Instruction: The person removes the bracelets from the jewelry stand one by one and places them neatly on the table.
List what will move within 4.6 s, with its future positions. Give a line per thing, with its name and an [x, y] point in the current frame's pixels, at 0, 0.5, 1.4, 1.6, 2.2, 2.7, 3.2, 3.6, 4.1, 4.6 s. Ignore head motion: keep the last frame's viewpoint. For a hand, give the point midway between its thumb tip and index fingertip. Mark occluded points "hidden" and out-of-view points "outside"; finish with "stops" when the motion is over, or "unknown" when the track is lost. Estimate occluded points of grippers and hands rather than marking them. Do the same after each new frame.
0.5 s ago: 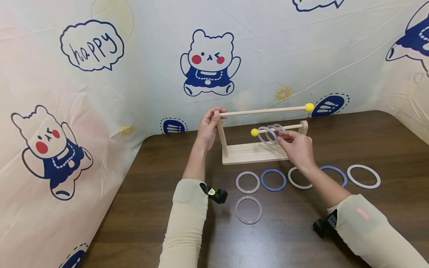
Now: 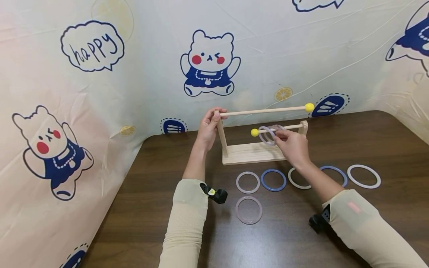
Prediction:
lavender bracelet: [267, 136] [267, 136] [264, 134] [262, 134] [258, 136] [258, 138] [258, 140] [257, 144] [260, 149] [263, 155]
right hand: [269, 135] [266, 135] [265, 132] [264, 132] [259, 132] [260, 134] [261, 137] [263, 139] [265, 145] [269, 150]

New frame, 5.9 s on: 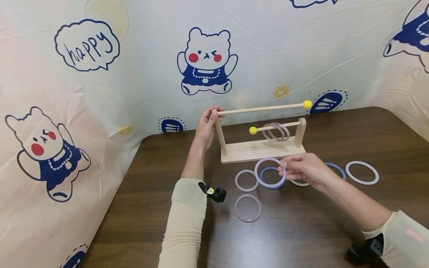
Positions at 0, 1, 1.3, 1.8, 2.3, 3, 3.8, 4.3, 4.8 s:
lavender bracelet: [270, 173] [278, 186] [278, 192] [278, 199] [279, 201] [281, 204] stops
right hand: [275, 165] [281, 178] [281, 182] [281, 190] stops

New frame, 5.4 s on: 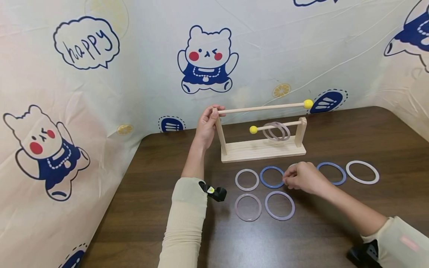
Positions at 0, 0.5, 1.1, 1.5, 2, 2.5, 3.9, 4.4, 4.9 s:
right hand: [279, 181] [280, 166] [279, 159] [278, 153] [278, 147] [280, 141] [275, 135] [274, 134] [270, 136]

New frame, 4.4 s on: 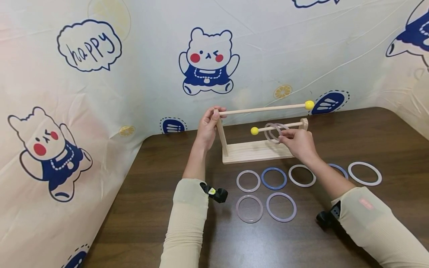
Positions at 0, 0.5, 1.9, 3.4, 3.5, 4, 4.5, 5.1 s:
translucent pink bracelet: [273, 132] [270, 134] [259, 134] [262, 137] [263, 137] [267, 140] [273, 143] [281, 151]
right hand: [275, 135] [271, 137] [260, 136] [265, 140] [265, 140] [273, 142] [279, 145] [287, 152]

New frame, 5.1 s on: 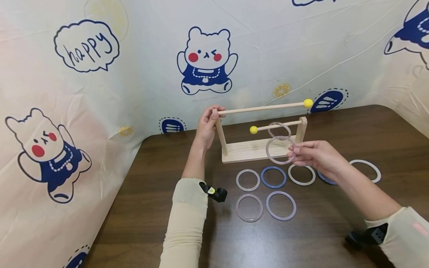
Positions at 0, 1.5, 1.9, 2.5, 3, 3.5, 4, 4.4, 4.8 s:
translucent pink bracelet: [280, 150] [299, 173] [306, 175] [312, 187] [315, 198] [315, 201] stops
right hand: [286, 151] [304, 171] [311, 174] [317, 185] [320, 192] [318, 196] [320, 197] [320, 194] [320, 193]

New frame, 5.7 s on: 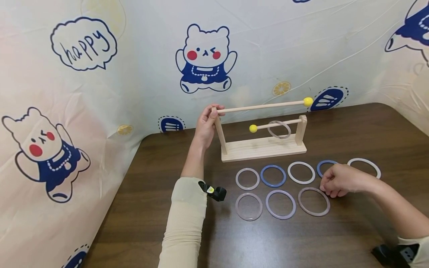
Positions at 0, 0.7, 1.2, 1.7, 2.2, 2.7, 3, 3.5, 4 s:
right hand: [319, 191] [308, 182] [297, 165] [288, 147] [288, 140] [289, 132] [292, 128] [287, 125] [281, 128]

